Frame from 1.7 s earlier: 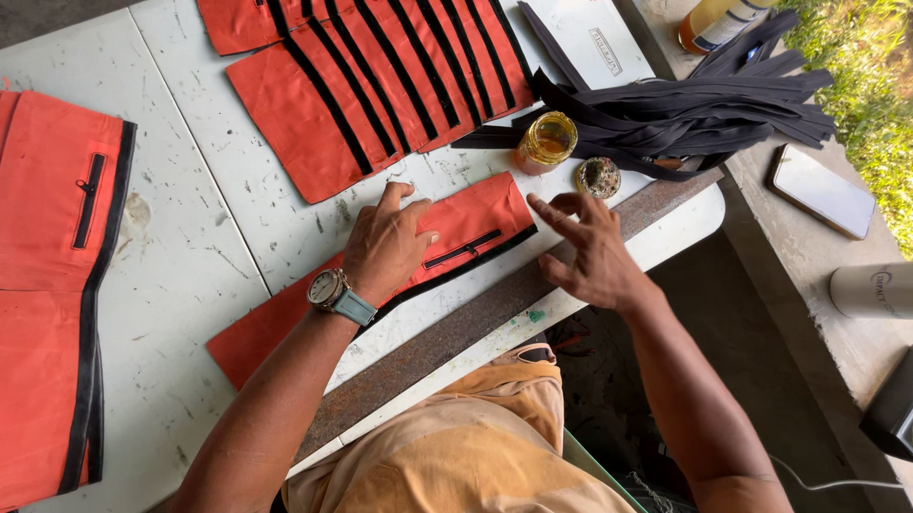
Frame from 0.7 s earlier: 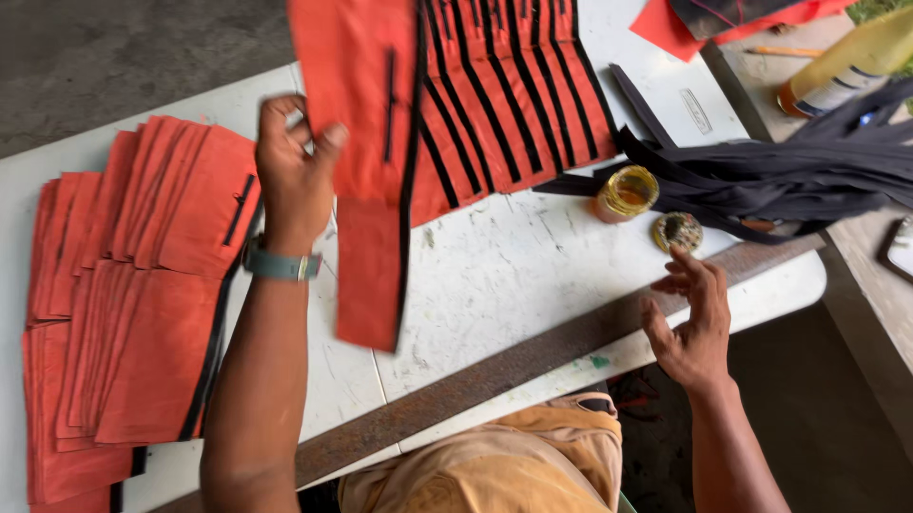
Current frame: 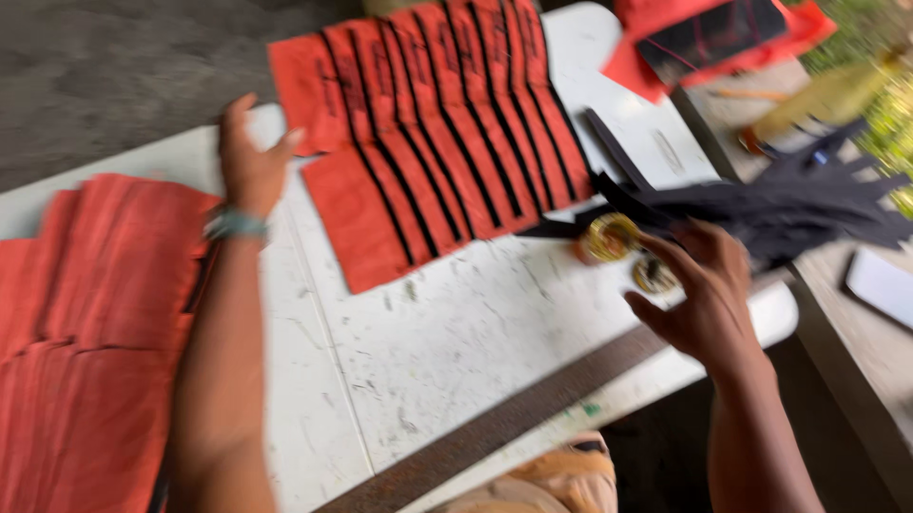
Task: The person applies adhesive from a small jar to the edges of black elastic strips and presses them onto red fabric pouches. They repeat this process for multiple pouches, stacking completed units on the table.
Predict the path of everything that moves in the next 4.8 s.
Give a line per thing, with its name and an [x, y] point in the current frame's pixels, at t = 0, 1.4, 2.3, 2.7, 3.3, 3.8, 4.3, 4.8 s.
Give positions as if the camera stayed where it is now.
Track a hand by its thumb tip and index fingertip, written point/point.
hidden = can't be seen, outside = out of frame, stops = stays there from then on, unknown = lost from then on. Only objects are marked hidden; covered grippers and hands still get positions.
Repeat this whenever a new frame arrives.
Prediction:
red fabric pouch with black trim and zipper: [126, 349] [470, 346] [461, 350] [435, 360] stops
left hand: [295, 136]/[246, 102] [474, 349]/[470, 328] [365, 396]/[354, 361] [359, 394]/[349, 361] [342, 386]/[346, 362] [336, 393]/[339, 367] [292, 386]/[296, 363] [423, 368]/[436, 333]
right hand: [631, 296]/[641, 237] [624, 355]/[606, 277] [520, 443]/[489, 352] [462, 476]/[422, 393] [404, 492]/[358, 433] [428, 433]/[410, 408] [651, 240]/[646, 221] [508, 404]/[471, 349]

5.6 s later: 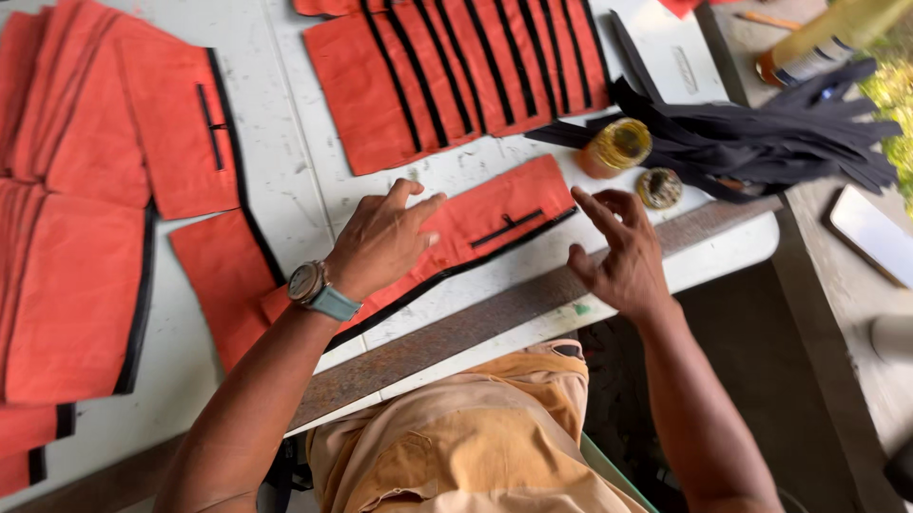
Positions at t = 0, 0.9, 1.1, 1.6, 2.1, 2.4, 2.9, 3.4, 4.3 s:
red fabric pouch with black trim and zipper: [425, 245] [389, 211] [307, 126] [312, 25] [310, 25] [309, 9] stops
red fabric pouch with black trim and zipper: [204, 214] [204, 214] [204, 214] [284, 141] [288, 155] [286, 148] [274, 162] [315, 196] [442, 200]
left hand: [434, 242]/[439, 203] [412, 150]/[390, 140] outside outside outside [377, 198]/[332, 143] [231, 93]/[199, 92] [272, 127]/[255, 34] [413, 245]/[421, 217]
right hand: [562, 251]/[560, 194] [600, 243]/[615, 197] [530, 258]/[541, 182] [393, 243]/[444, 158] [423, 307]/[455, 211] [625, 162]/[641, 93] [617, 172]/[619, 127] [718, 186]/[719, 144] [557, 255]/[551, 182]

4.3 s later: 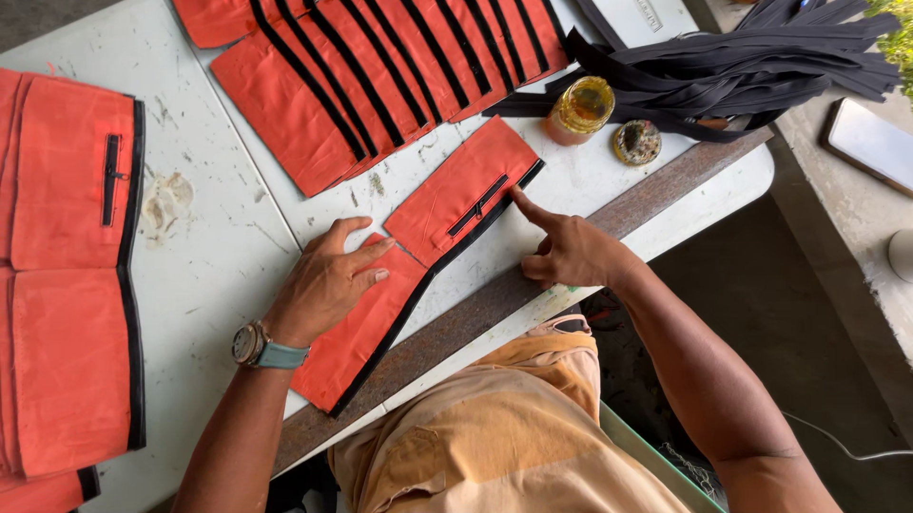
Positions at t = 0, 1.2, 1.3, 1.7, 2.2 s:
left hand: [386, 277]/[390, 244] [388, 243]/[389, 211] [371, 254]/[373, 225] [365, 258]/[367, 228] [358, 258]/[362, 230]
right hand: [537, 263]/[521, 185] [605, 139]/[599, 111] [605, 129]/[594, 106] [501, 283]/[486, 189] [414, 392]/[376, 298]

